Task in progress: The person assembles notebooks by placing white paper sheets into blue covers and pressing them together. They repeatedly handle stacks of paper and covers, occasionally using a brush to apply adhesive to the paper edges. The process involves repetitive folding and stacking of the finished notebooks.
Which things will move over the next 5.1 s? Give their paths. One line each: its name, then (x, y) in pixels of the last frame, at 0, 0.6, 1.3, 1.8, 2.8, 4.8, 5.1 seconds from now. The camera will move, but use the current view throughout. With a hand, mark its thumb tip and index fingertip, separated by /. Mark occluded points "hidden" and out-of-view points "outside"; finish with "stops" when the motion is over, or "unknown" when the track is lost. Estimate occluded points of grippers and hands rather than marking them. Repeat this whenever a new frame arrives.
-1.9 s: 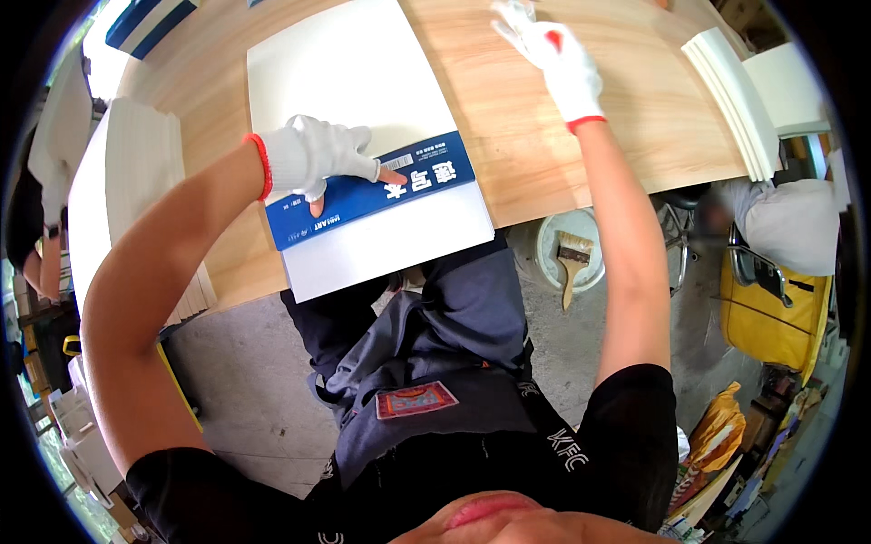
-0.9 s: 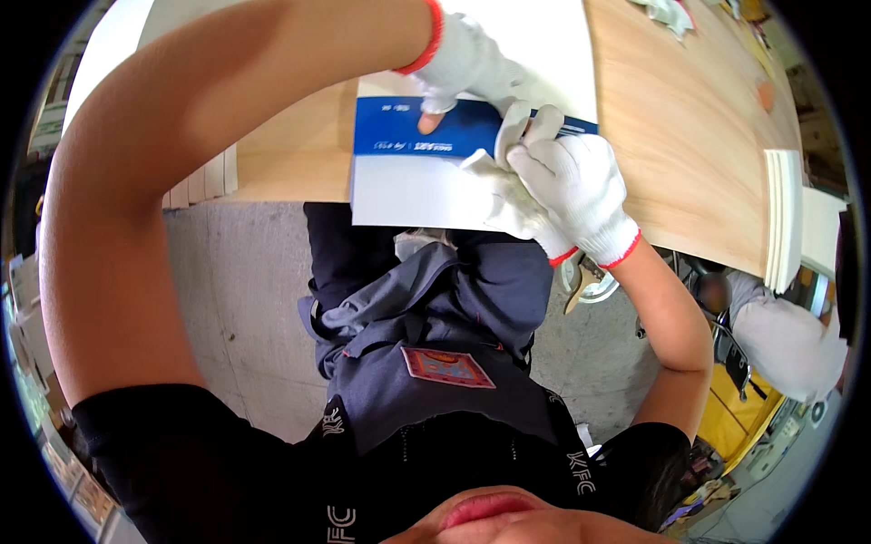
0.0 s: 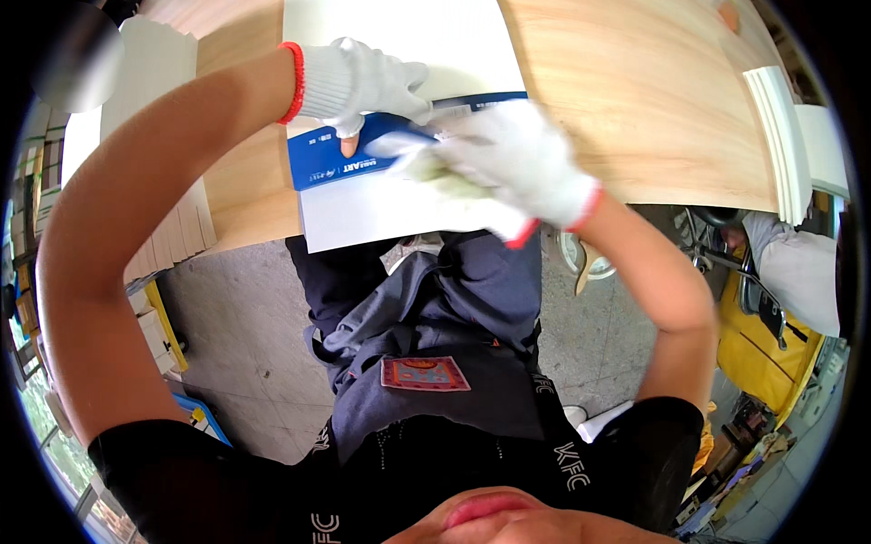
white sketchbook with blue title strip: (406, 54) (406, 54) (405, 33) (370, 48) (98, 161) (105, 183) (105, 183)
stained white glove with red cuff: (446, 174) (570, 139) (669, 66) (669, 66) (669, 66) (645, 30) (721, 165)
left hand: (341, 139)/(429, 122) (390, 174)/(440, 130) (328, 111)/(333, 105) (283, 127)/(284, 124) (86, 263)/(90, 252) (639, 45)/(613, 27) (679, 56)/(690, 71)
right hand: (443, 166)/(448, 155) (513, 135)/(510, 108) (559, 51)/(555, 27) (489, 20)/(466, 26) (128, 105)/(158, 73) (538, 405)/(537, 402) (600, 379)/(622, 367)

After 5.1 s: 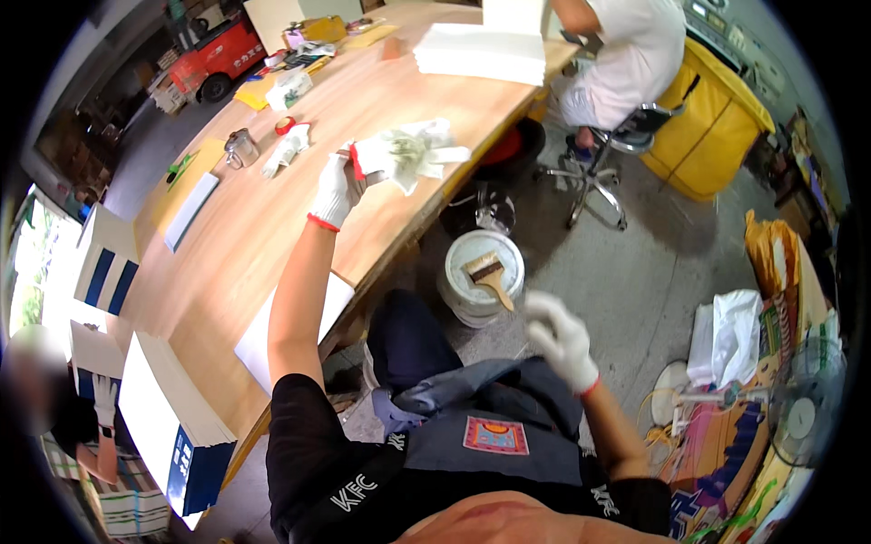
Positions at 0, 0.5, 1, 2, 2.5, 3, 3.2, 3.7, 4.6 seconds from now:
stained white glove with red cuff: (406, 152) (508, 207) (524, 228) (466, 228) (472, 226) (451, 254) (447, 260) (428, 221) (399, 248)
left hand: (339, 147)/(353, 142) (460, 189)/(480, 182) (463, 198)/(474, 195) (421, 213)/(433, 217) (431, 222)/(438, 223) (417, 230)/(427, 227) (418, 233)/(435, 232) (392, 290)/(410, 281) (363, 212)/(366, 200)
right hand: (526, 327)/(529, 302) (520, 209)/(522, 207) (552, 208)/(539, 206) (497, 206)/(490, 208) (498, 203)/(492, 202) (500, 217)/(495, 200) (478, 238)/(470, 211) (439, 230)/(438, 219) (420, 232)/(406, 227)

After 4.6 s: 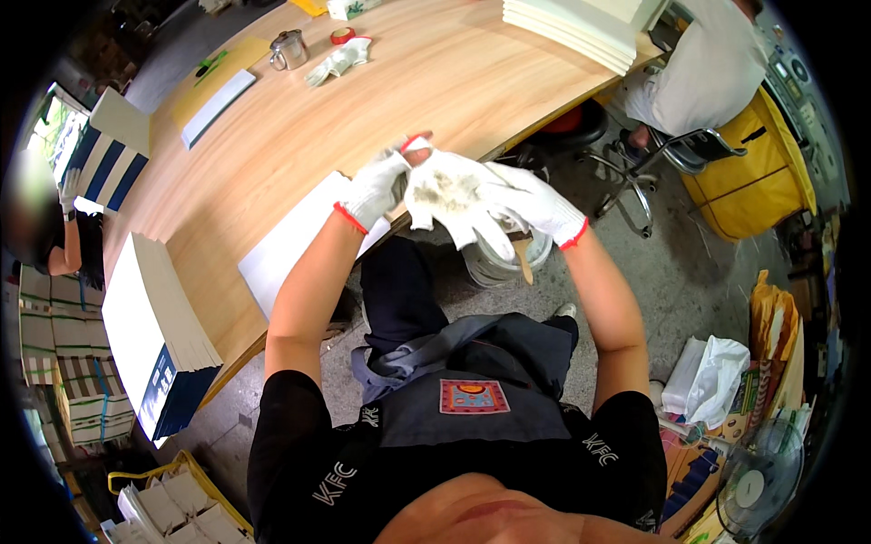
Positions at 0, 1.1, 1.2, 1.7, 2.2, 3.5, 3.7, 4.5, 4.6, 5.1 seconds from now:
stained white glove with red cuff: (452, 194) (384, 140) stops
staggered stack of white paper pads: (574, 27) (574, 27) (574, 27) (508, 21) (565, 33) (481, 78) (474, 86) (521, 97) stops
wide wooden glue brush: (521, 252) (521, 252) (521, 252) (521, 252) (521, 252) (521, 252) (521, 252) (503, 243) (522, 237) (554, 245)
round white bucket lid: (510, 241) (510, 241) (510, 241) (510, 241) (510, 241) (510, 241) (510, 241) (510, 241) (510, 241) (489, 243)
left hand: (422, 146)/(426, 135) (445, 91)/(449, 68) (471, 68)/(464, 50) (490, 4)/outside outside/(456, 2) (357, 36)/(366, 41) (350, 36)/(364, 39) (449, 115)/(445, 73) (492, 230)/(492, 207) (464, 261)/(452, 254)
right hand: (481, 185)/(465, 175) (583, 182)/(582, 172) (599, 153)/(600, 146) (618, 66)/(626, 64) (581, 80)/(613, 75) (588, 85)/(579, 92) (584, 89)/(574, 95) (508, 274)/(518, 253) (523, 261)/(529, 245) (567, 273)/(554, 264)

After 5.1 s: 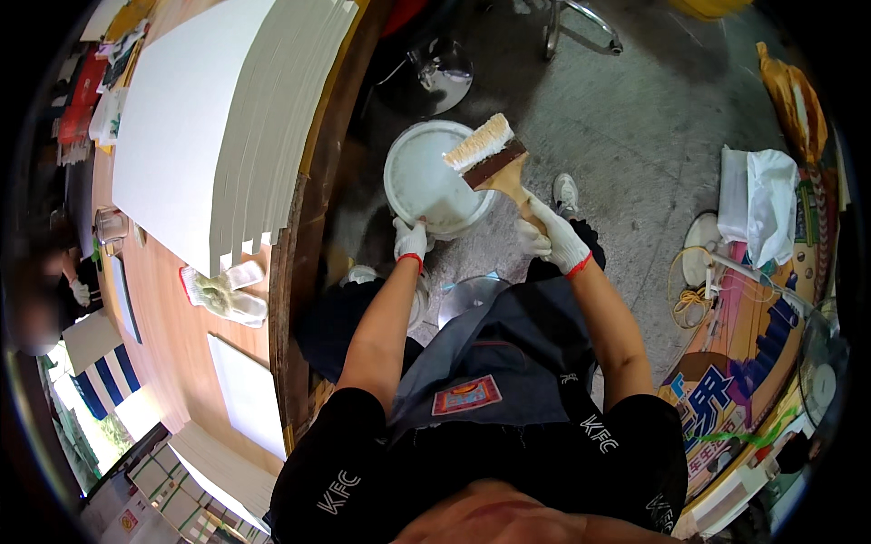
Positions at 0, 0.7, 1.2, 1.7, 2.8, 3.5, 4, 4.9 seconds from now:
wide wooden glue brush: (498, 166) (511, 173) (459, 167) (450, 181) (491, 165) (532, 158) (410, 141) (320, 64)
round white bucket lid: (440, 177) (439, 176) (387, 234) (386, 233) (393, 229) (442, 187) (454, 195) (454, 195)
left hand: (422, 219)/(408, 216) (408, 208)/(393, 206) (383, 276)/(372, 271) (389, 279)/(387, 279) (399, 273)/(402, 270) (411, 227)/(394, 222) (345, 300)/(336, 266) (193, 188)/(237, 41)
right hand: (532, 200)/(512, 188) (543, 209)/(529, 192) (476, 179)/(475, 169) (454, 193)/(461, 188) (533, 186)/(531, 220) (558, 206)/(537, 185) (475, 180)/(461, 142) (353, 128)/(349, 86)

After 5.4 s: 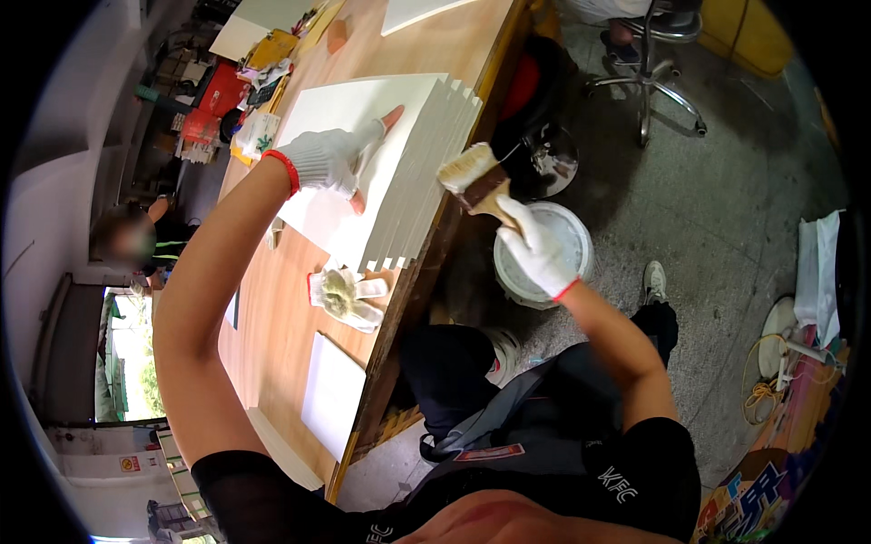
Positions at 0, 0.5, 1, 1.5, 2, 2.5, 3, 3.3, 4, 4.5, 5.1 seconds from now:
wide wooden glue brush: (483, 188) (482, 133) (419, 258) (512, 195) (434, 186) (458, 164) (473, 123) (450, 151) (397, 306) (385, 335) (407, 269)
right hand: (502, 224)/(501, 191) (493, 197)/(497, 162) (437, 307)/(439, 276) (517, 246)/(534, 196) (478, 223)/(463, 192) (475, 203)/(484, 161) (475, 171)/(487, 137) (467, 195)/(480, 149) (426, 360)/(424, 307) (421, 369)/(413, 323) (430, 325)/(432, 278)

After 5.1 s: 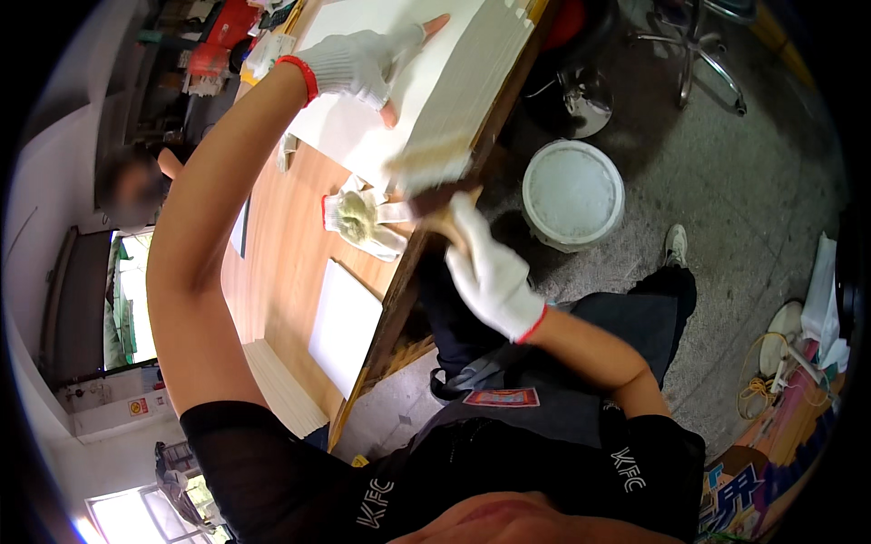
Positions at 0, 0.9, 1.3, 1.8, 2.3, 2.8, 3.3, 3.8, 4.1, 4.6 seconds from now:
wide wooden glue brush: (438, 193) (513, 58) (424, 249) (451, 152) (529, 34) (518, 33) (411, 299) (564, 194) (555, 216) (555, 216)
left hand: (379, 118)/(431, 29) (372, 120)/(430, 23) (368, 120)/(407, 43) (364, 117)/(419, 30) (370, 117)/(429, 19) (377, 116)/(434, 20) (374, 114)/(438, 18) (379, 119)/(320, 83) (346, 126)/(367, 132) (360, 71)/(377, 74)
right hand: (459, 257)/(466, 205) (519, 106)/(527, 65) (459, 302)/(454, 243) (466, 214)/(475, 157) (527, 88)/(539, 53) (519, 83)/(532, 51) (453, 339)/(439, 288) (562, 227)/(581, 181) (570, 273)/(585, 224) (548, 351)/(556, 311)

